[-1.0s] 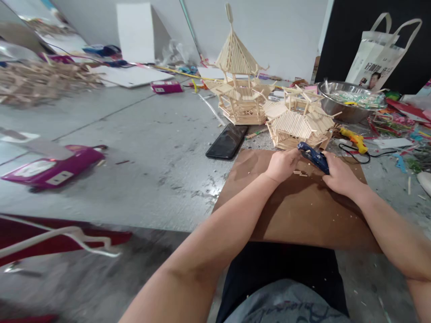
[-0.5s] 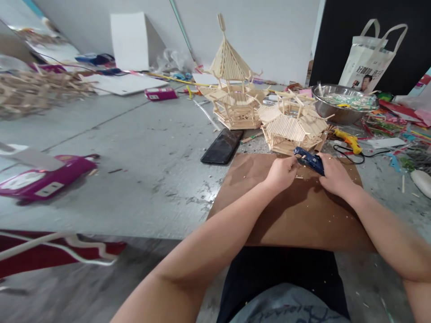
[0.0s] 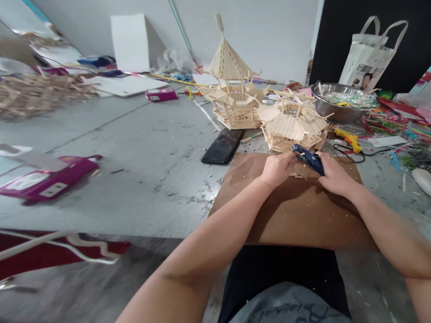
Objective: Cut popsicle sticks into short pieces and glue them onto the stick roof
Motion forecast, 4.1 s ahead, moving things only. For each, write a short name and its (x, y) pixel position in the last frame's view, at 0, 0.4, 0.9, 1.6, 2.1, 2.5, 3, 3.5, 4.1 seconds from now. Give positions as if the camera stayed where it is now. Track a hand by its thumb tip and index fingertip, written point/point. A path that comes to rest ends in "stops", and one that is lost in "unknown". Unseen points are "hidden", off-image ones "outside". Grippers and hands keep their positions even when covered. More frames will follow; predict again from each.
left hand: (290, 160)/(294, 160) (291, 157)/(293, 159) (293, 161)/(296, 164) (291, 158)/(293, 160) (290, 161)/(294, 162) (297, 164)/(296, 174) (293, 160)/(296, 163) (292, 159)/(295, 156) (294, 160)/(299, 162)

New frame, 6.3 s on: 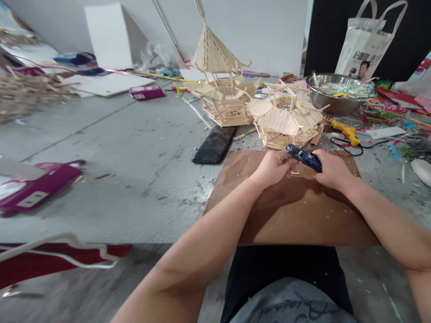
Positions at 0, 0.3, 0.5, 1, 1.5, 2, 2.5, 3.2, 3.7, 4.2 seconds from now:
left hand: (297, 160)/(294, 169) (299, 160)/(294, 170) (300, 161)/(293, 170) (296, 161)/(295, 169) (296, 160)/(294, 168) (294, 157)/(293, 166) (286, 167)/(288, 169) (284, 167)/(291, 170) (290, 173)/(288, 172) (289, 170)/(288, 172)
right hand: (318, 172)/(310, 159) (317, 172)/(312, 161) (316, 171)/(313, 162) (314, 171)/(314, 164) (314, 171)/(314, 164) (314, 167)/(319, 159) stops

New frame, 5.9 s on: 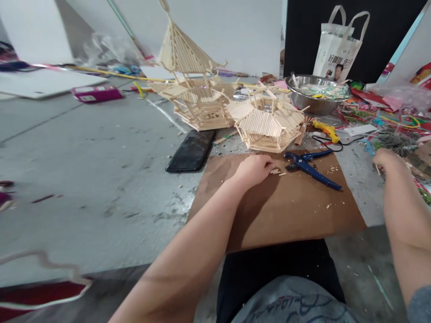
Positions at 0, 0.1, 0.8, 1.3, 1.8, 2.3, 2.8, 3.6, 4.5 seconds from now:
thin wooden stick: hidden (376, 165) (291, 182) (292, 168) (296, 158) (294, 156) (296, 155) (292, 152) (288, 149)
left hand: (273, 166)/(270, 171) (273, 165)/(270, 171) (278, 174)/(281, 174) (283, 173)/(282, 174) (287, 165)/(286, 169) (286, 162)/(283, 165) (288, 164)/(285, 166) (291, 165)/(289, 168) (291, 163)/(289, 168)

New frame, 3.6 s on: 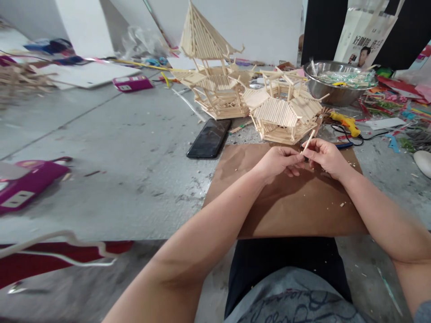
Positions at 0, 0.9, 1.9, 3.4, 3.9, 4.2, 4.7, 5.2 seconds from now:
blue cutting pliers: (321, 151) (321, 151) (321, 157) (337, 110) (330, 113) (347, 118) (319, 138) (309, 149)
thin wooden stick: (308, 143) (304, 139) (297, 131) (294, 125) (299, 127) (308, 133) (296, 129) (304, 135)
left hand: (305, 157)/(303, 161) (305, 155)/(303, 161) (296, 148)/(295, 153) (297, 142)/(293, 150) (303, 143)/(296, 151) (311, 150)/(306, 156) (289, 144)/(290, 148) (289, 149)/(294, 153)
right hand: (300, 153)/(302, 148) (301, 160)/(294, 150) (321, 150)/(326, 148) (330, 144)/(324, 136) (329, 145)/(322, 125) (329, 146)/(311, 133) (330, 155)/(327, 135) (319, 166)/(315, 146)

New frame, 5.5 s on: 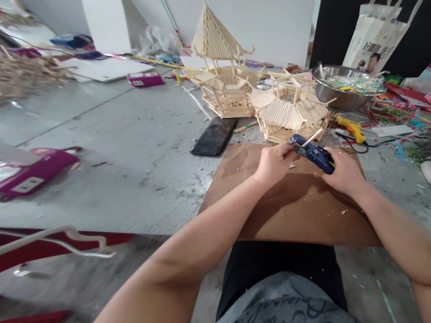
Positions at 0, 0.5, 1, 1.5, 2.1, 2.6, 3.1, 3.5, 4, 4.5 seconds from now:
blue cutting pliers: (313, 153) (313, 154) (314, 154) (314, 155) (315, 157) (323, 151) (333, 149) (361, 125) (348, 136) (335, 144)
thin wooden stick: (310, 140) (310, 139) (310, 139) (311, 137) (331, 155) hidden hidden hidden hidden hidden
left hand: (294, 153)/(298, 158) (294, 156)/(299, 158) (298, 154)/(300, 157) (302, 154)/(300, 155) (298, 155)/(296, 162) (287, 161)/(285, 166) (283, 161)/(286, 161) (282, 157)/(285, 158) (285, 160)/(287, 161) (285, 160)/(287, 161)
right hand: (322, 171)/(319, 152) (326, 172)/(321, 151) (325, 171)/(320, 154) (324, 172)/(323, 162) (325, 173)/(326, 170) (332, 167)/(332, 157) (342, 162)/(342, 151) (355, 144)/(356, 138) (350, 147)/(349, 138) (346, 152)/(344, 144)

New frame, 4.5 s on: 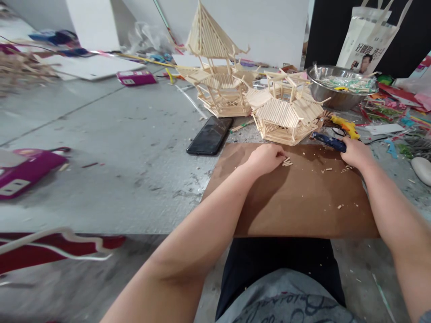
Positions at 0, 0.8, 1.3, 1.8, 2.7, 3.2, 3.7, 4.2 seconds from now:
blue cutting pliers: (331, 142) (332, 144) (331, 143) (322, 148) (315, 155) (307, 163) (316, 153) (332, 137)
left hand: (282, 158)/(284, 159) (279, 162)/(280, 163) (277, 163)/(274, 165) (277, 157)/(277, 161) (287, 156)/(290, 159) (305, 169)/(306, 173) (305, 163)/(304, 160) (310, 168)/(307, 168)
right hand: (341, 150)/(339, 142) (340, 152)/(339, 144) (335, 154)/(333, 144) (330, 158)/(325, 148) (320, 166)/(315, 156) (313, 173)/(306, 165) (313, 168)/(312, 159) (316, 160)/(320, 157)

